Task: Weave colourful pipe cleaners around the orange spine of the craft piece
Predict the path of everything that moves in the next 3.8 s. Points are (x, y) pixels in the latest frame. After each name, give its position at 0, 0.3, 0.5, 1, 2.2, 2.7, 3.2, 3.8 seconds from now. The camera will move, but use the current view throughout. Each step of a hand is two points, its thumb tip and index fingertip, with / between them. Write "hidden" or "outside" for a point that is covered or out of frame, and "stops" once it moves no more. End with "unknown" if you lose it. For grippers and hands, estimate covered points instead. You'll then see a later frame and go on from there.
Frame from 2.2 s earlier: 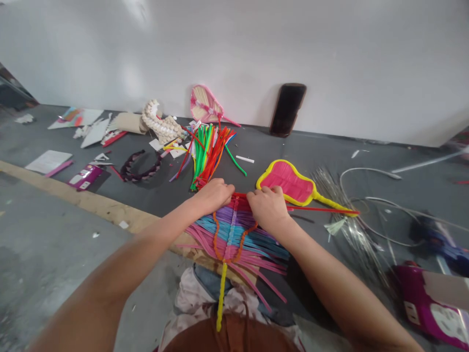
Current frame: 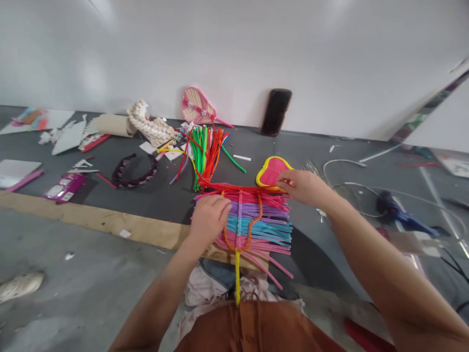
left hand: (229, 204)/(230, 204) (196, 185)/(189, 174) (200, 180)/(198, 177) (205, 177)/(203, 178) (232, 190)/(236, 189) (236, 188)/(235, 188) stops
right hand: (280, 182)/(278, 186) (284, 190)/(279, 190) (285, 190)/(279, 191) (279, 179)/(275, 181) (254, 188)/(254, 192) (255, 188)/(249, 188) (253, 181)/(250, 183) (252, 186)/(250, 189)

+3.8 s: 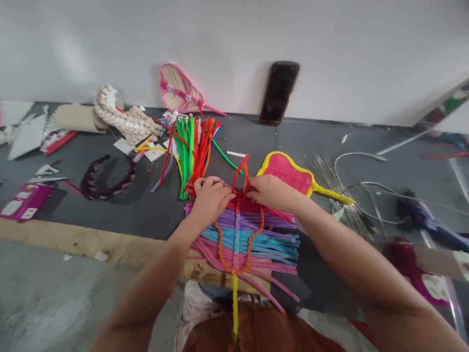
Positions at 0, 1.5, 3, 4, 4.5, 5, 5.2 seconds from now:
multicoloured woven pipe cleaner craft piece: (237, 235) (237, 235) (235, 236) (235, 233) (235, 224) (235, 232) (235, 230)
left hand: (233, 194)/(232, 196) (238, 190)/(233, 198) (232, 189)/(227, 200) (229, 200)/(235, 200) (227, 185)/(233, 176) (225, 177)/(199, 151) (225, 182)/(233, 180)
right hand: (250, 193)/(248, 197) (242, 188)/(237, 188) (248, 199)/(240, 198) (250, 202)/(242, 200) (245, 180)/(243, 186) (237, 197)/(242, 195) (243, 197)/(239, 198)

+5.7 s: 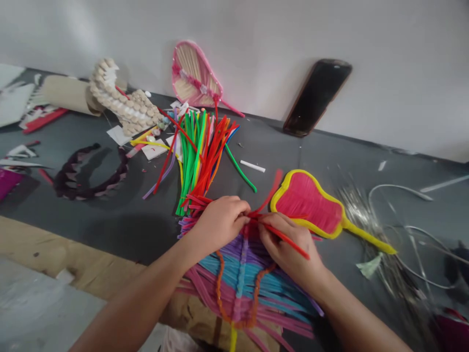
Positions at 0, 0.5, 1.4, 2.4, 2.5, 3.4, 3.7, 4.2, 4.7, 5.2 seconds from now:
left hand: (246, 217)/(248, 220) (242, 215)/(243, 220) (239, 213)/(241, 217) (243, 211)/(246, 215) (242, 211)/(246, 215) (241, 210)/(238, 224) (239, 207)/(240, 215) (238, 196)/(234, 194) (232, 216)/(245, 197) (254, 247)/(246, 214)
right hand: (263, 225)/(257, 227) (259, 220)/(253, 218) (262, 215)/(256, 217) (262, 212)/(255, 214) (262, 212)/(254, 213) (256, 210)/(250, 211) (269, 218)/(262, 220) (271, 226)/(261, 236) (265, 234)/(256, 236) (269, 233)/(259, 231)

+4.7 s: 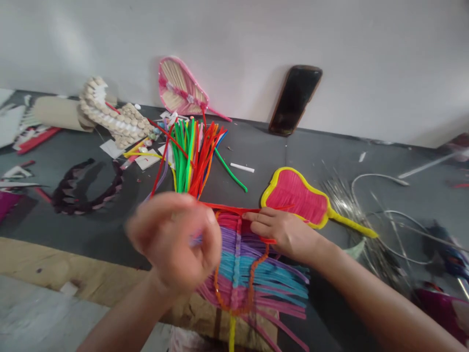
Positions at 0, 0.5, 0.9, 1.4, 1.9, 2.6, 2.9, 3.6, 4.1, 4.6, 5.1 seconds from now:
multicoloured woven pipe cleaner craft piece: (237, 258) (238, 259) (237, 260) (236, 260) (237, 261) (238, 264) (241, 294) outside hidden (304, 313) (247, 275)
left hand: (221, 216)/(228, 198) (248, 244)/(239, 213) (250, 250)/(244, 213) (251, 247)/(242, 215) (253, 251)/(239, 215) (239, 225)/(237, 218) (243, 248)/(244, 235) outside/(225, 347) unknown
right hand: (257, 231)/(250, 234) (260, 229)/(251, 228) (273, 218)/(263, 218) (254, 241)/(244, 216) (246, 246)/(248, 213) (266, 232)/(255, 208) (280, 243)/(271, 228) unknown

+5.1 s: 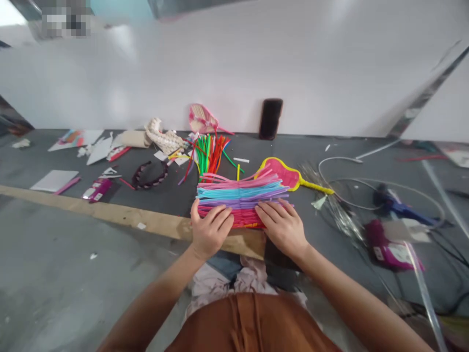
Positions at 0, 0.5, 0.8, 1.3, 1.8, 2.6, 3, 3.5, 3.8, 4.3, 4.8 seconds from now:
multicoloured woven pipe cleaner craft piece: (239, 199) (240, 206) (239, 207) (239, 207) (236, 202) (227, 209) (230, 208) (232, 209) (231, 206) (224, 204) (222, 203)
pink fan with yellow rim and handle: (282, 176) (282, 176) (282, 176) (282, 176) (282, 176) (282, 176) (282, 176) (282, 176) (282, 176) (277, 173) (290, 146)
left hand: (229, 218)/(236, 219) (229, 227)/(236, 225) (229, 228)/(235, 226) (231, 230)/(241, 225) (237, 258)/(242, 252) (226, 231)/(231, 229) (228, 229)/(231, 230) (224, 223)/(231, 227) (227, 225)/(231, 225) (217, 224)/(218, 227) (214, 223)/(210, 224)
right hand: (263, 218)/(253, 209) (263, 229)/(252, 218) (260, 231)/(254, 220) (258, 234)/(247, 232) (251, 229)/(241, 224) (241, 246)/(233, 240) (242, 246)/(234, 241) (244, 246)/(238, 242) (240, 243)/(234, 242) (299, 182)/(291, 177) (303, 168)/(298, 167)

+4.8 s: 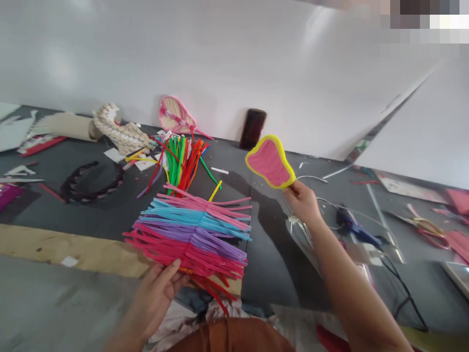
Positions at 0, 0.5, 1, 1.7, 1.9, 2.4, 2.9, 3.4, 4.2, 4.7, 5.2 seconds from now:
multicoloured woven pipe cleaner craft piece: (196, 230) (183, 229) (177, 229) (193, 218) (193, 219) (193, 220) (198, 229) (204, 229) (211, 229) (208, 231) (219, 235)
pink fan with yellow rim and handle: (272, 164) (260, 174) (259, 176) (258, 181) stops
left hand: (184, 260)/(179, 258) (170, 253)/(172, 246) (130, 217)/(140, 209) (162, 207)/(169, 205) (165, 204)/(171, 205) (169, 216)/(175, 209) (183, 217)/(187, 211) (191, 217)/(187, 213) (197, 212)/(191, 212) (194, 208)/(187, 218) (190, 211)/(188, 215)
right hand: (284, 190)/(278, 187) (271, 195)/(266, 195) unknown

